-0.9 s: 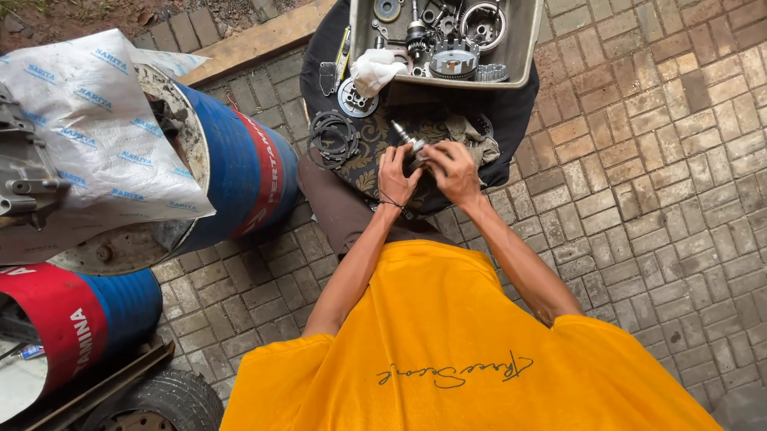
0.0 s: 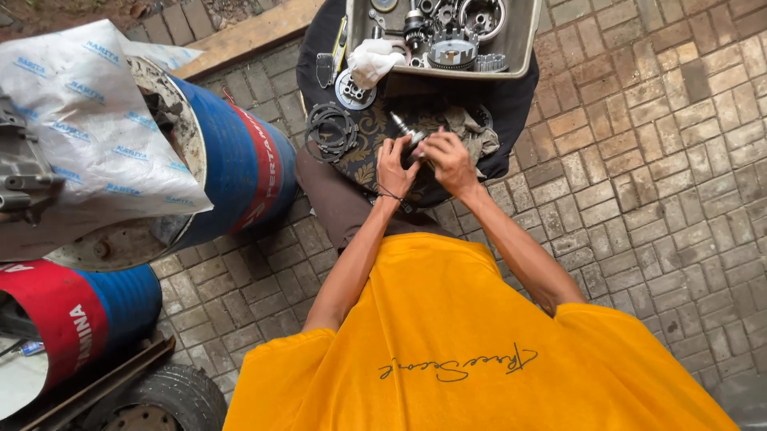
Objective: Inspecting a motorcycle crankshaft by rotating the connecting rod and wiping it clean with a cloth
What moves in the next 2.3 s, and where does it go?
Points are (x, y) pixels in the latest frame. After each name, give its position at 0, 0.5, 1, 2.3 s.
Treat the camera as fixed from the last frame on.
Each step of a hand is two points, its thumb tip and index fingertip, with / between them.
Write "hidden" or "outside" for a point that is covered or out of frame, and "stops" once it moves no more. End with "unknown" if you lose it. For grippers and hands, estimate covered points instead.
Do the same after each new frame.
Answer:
small pinkish abrasive strip: (423, 146) (425, 144) (424, 146) (438, 170)
right hand: (425, 149)/(417, 145) (430, 148)/(418, 144) (424, 152)/(414, 148) (437, 150)/(446, 143)

